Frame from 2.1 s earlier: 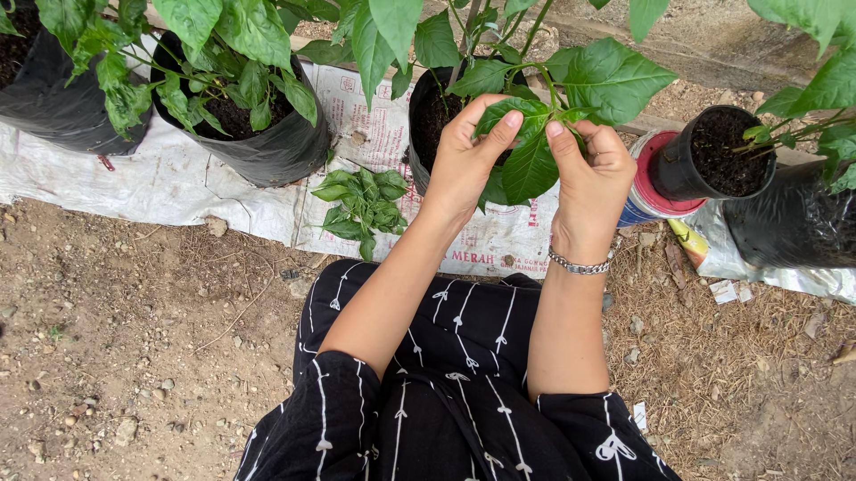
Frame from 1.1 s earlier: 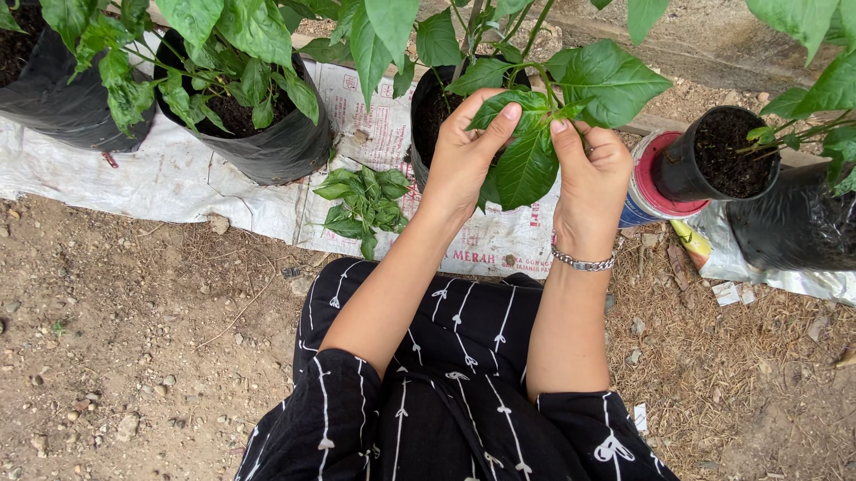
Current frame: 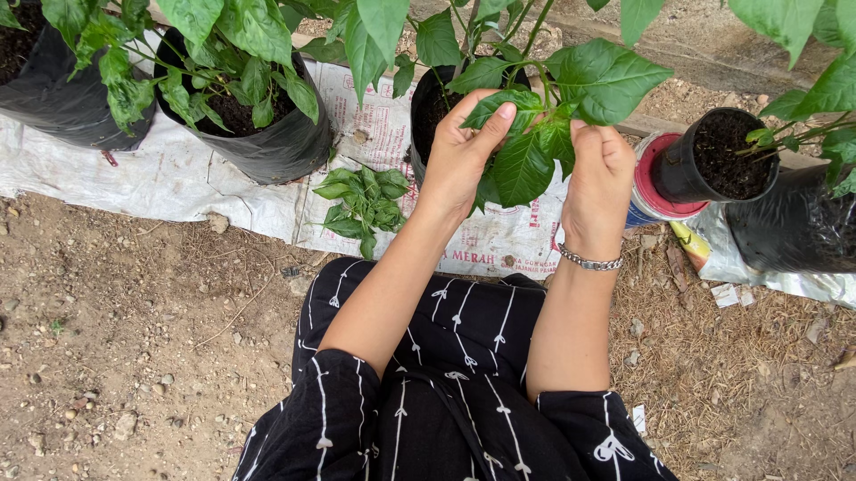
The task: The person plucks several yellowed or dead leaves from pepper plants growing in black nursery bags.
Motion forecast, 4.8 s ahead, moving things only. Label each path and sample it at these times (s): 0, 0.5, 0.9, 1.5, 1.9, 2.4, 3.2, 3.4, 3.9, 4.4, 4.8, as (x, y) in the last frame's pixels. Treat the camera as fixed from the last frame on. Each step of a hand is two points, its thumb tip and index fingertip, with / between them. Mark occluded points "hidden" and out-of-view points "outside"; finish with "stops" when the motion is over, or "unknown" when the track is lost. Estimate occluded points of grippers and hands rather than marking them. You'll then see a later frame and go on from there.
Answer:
left hand: (512, 109)/(519, 103) (512, 111)/(519, 103) (513, 111)/(519, 105) (509, 109)/(517, 102) (519, 111)/(525, 94) (536, 116)/(531, 104) (529, 106)/(525, 100) (523, 102)/(512, 129) (538, 147)/(534, 111) (528, 117)/(536, 112) (530, 118)/(535, 108)
right hand: (581, 122)/(568, 131) (577, 120)/(568, 113) (568, 124)/(564, 110) (550, 131)/(555, 115) (558, 129)/(553, 128) (553, 130)/(549, 130) (547, 129)/(546, 127) (552, 126)/(552, 119) (558, 139)/(557, 125) (554, 133)/(553, 120) (552, 120)/(547, 113)

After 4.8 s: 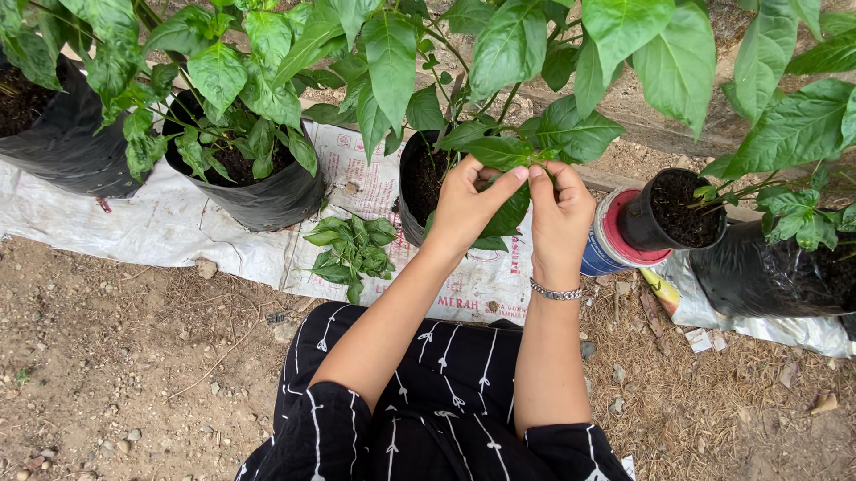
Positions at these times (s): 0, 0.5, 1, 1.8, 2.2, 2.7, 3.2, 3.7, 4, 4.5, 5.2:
leafy pepper plant shoot: (531, 158) (531, 159) (524, 162) (517, 169) (517, 169) (521, 170) (518, 167) (516, 166) stops
left hand: (515, 167)/(520, 159) (520, 172)/(521, 163) (511, 174)/(514, 166) (508, 180)/(505, 171) (509, 179)/(507, 170) (511, 181)/(508, 170) (509, 179)/(510, 164) (502, 174)/(507, 173) stops
right hand: (536, 169)/(531, 163) (562, 172)/(565, 159) (536, 167)/(532, 145) (530, 176)/(533, 166) (531, 177)/(530, 164) (541, 164)/(534, 164) (528, 176)/(528, 167) (534, 166)/(532, 156) (528, 167)/(531, 155) (523, 165)/(522, 163) (523, 159)/(522, 160)

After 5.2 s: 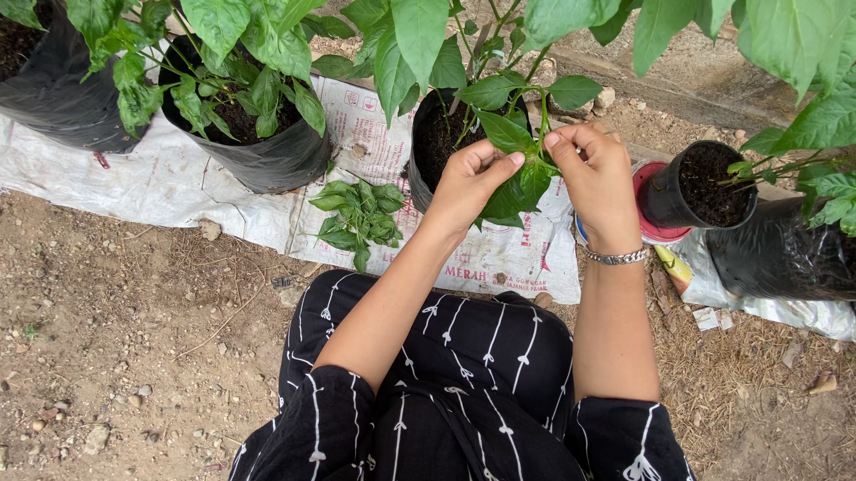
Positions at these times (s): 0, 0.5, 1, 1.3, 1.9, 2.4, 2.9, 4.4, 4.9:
leafy pepper plant shoot: (535, 154) (533, 153) (553, 152) (593, 157) (613, 167) (607, 160) (567, 155) (557, 143) (561, 138)
left hand: (519, 160)/(525, 159) (524, 157)/(531, 155) (525, 166)/(519, 183) (564, 202)/(593, 165) (579, 202)/(571, 190) (609, 171)/(624, 120) (558, 132)/(572, 125) (550, 132)/(558, 115) (553, 133)/(564, 112)
right hand: (549, 142)/(546, 144) (544, 154)/(551, 143) (602, 142)/(577, 131) (607, 173)/(623, 157) (642, 194)/(666, 167) (675, 175)/(685, 143) (572, 169)/(612, 141) (558, 155)/(593, 123) (574, 146)/(594, 122)

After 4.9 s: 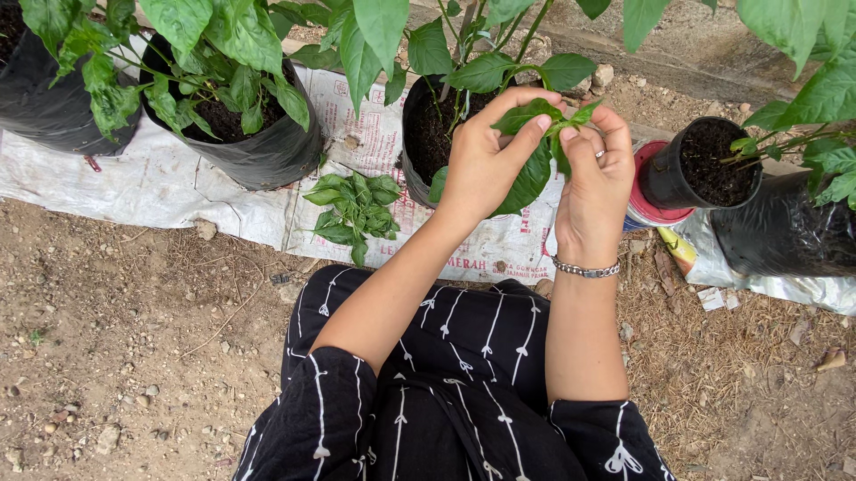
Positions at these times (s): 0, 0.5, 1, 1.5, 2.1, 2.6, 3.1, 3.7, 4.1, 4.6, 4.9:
leafy pepper plant shoot: (554, 127) (556, 129) (558, 131) (562, 140) (556, 141) (554, 146) (549, 145) (551, 154) (555, 158) stops
left hand: (545, 122)/(555, 100) (547, 122)/(558, 99) (550, 132)/(560, 107) (549, 143)/(561, 120) (540, 131)/(551, 109) (544, 135)/(554, 112) (537, 135)/(549, 112) (538, 148)/(550, 127) (545, 156)/(555, 136) (550, 165)/(560, 146) (549, 165)/(559, 147)
right hand: (567, 134)/(587, 109) (563, 141)/(592, 107) (569, 140)/(594, 110) (572, 150)/(584, 122) (585, 160)/(587, 125) (564, 153)/(578, 123) (558, 155)/(575, 122) (569, 150)/(578, 126) (585, 156)/(587, 137) (576, 169)/(586, 142) (574, 173)/(582, 144)

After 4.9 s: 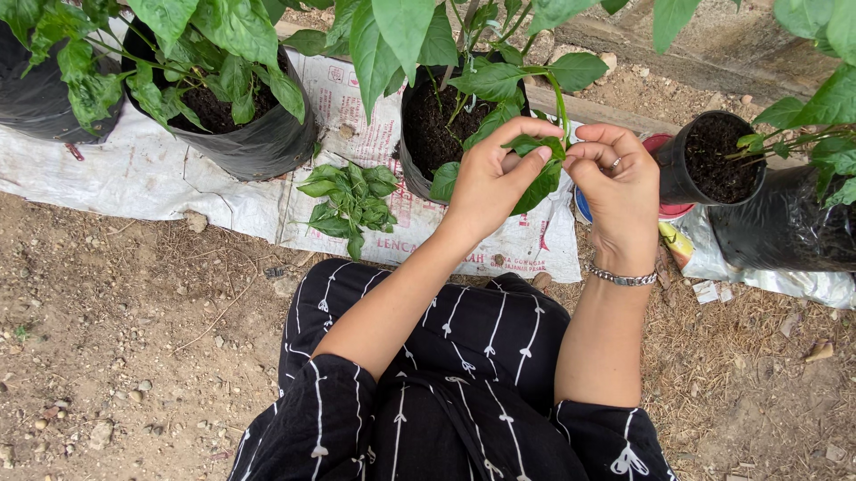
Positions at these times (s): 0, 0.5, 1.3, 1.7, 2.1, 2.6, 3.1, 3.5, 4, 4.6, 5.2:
leafy pepper plant shoot: (555, 155) (552, 153) (550, 154) (540, 143) (529, 137) (532, 139) (529, 135) (531, 130) (540, 133) stops
left hand: (548, 155)/(558, 136) (544, 156)/(553, 138) (541, 155)/(549, 134) (533, 144)/(532, 117) (516, 137)/(519, 112) (523, 143)/(520, 113) (518, 132)/(521, 110) (521, 131)/(526, 114) (528, 135)/(530, 117) (519, 135)/(523, 119) (525, 143)/(531, 103)
right hand: (572, 163)/(582, 134) (570, 162)/(576, 135) (565, 159)/(567, 132) (561, 142)/(562, 109) (551, 144)/(558, 104) (548, 137)/(554, 101) (540, 145)/(559, 100) (542, 142)/(566, 96) (557, 139)/(566, 100) (543, 147)/(564, 107) (546, 157)/(566, 105)

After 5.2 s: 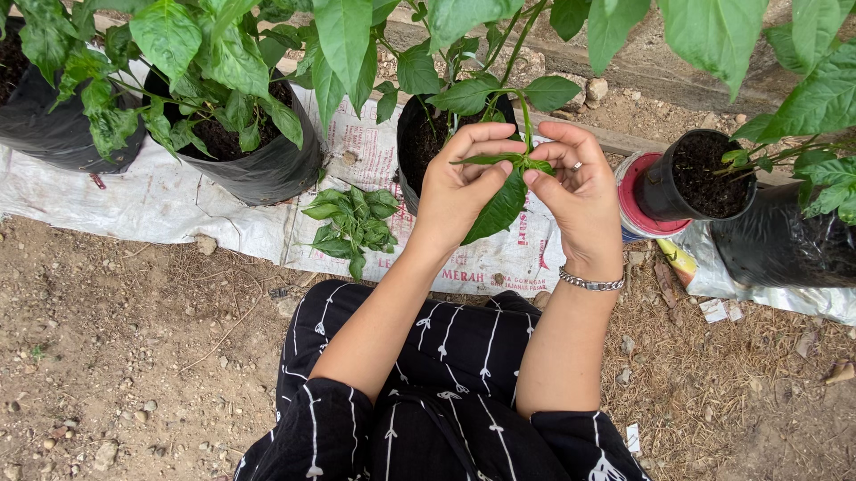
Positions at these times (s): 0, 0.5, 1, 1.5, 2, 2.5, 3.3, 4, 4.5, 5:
leafy pepper plant shoot: (522, 162) (526, 158) (530, 154) (540, 148) (542, 146) (539, 148) (516, 153) (508, 148) (521, 151) (528, 148)
left hand: (507, 166)/(510, 129) (521, 163)/(520, 121) (523, 142)/(522, 133) (535, 139)/(527, 137) (536, 140)/(537, 126) (526, 140)/(529, 128) (502, 164)/(495, 108) (489, 158)/(490, 114) (494, 170)/(467, 117) (505, 186)/(450, 124)
right hand: (529, 179)/(544, 129) (536, 177)/(549, 126) (542, 168)/(551, 128) (541, 159)/(569, 119) (539, 156)/(570, 117) (550, 157)/(567, 113) (527, 164)/(542, 119) (544, 168)/(545, 126) (539, 165)/(553, 126) (534, 171)/(547, 162)

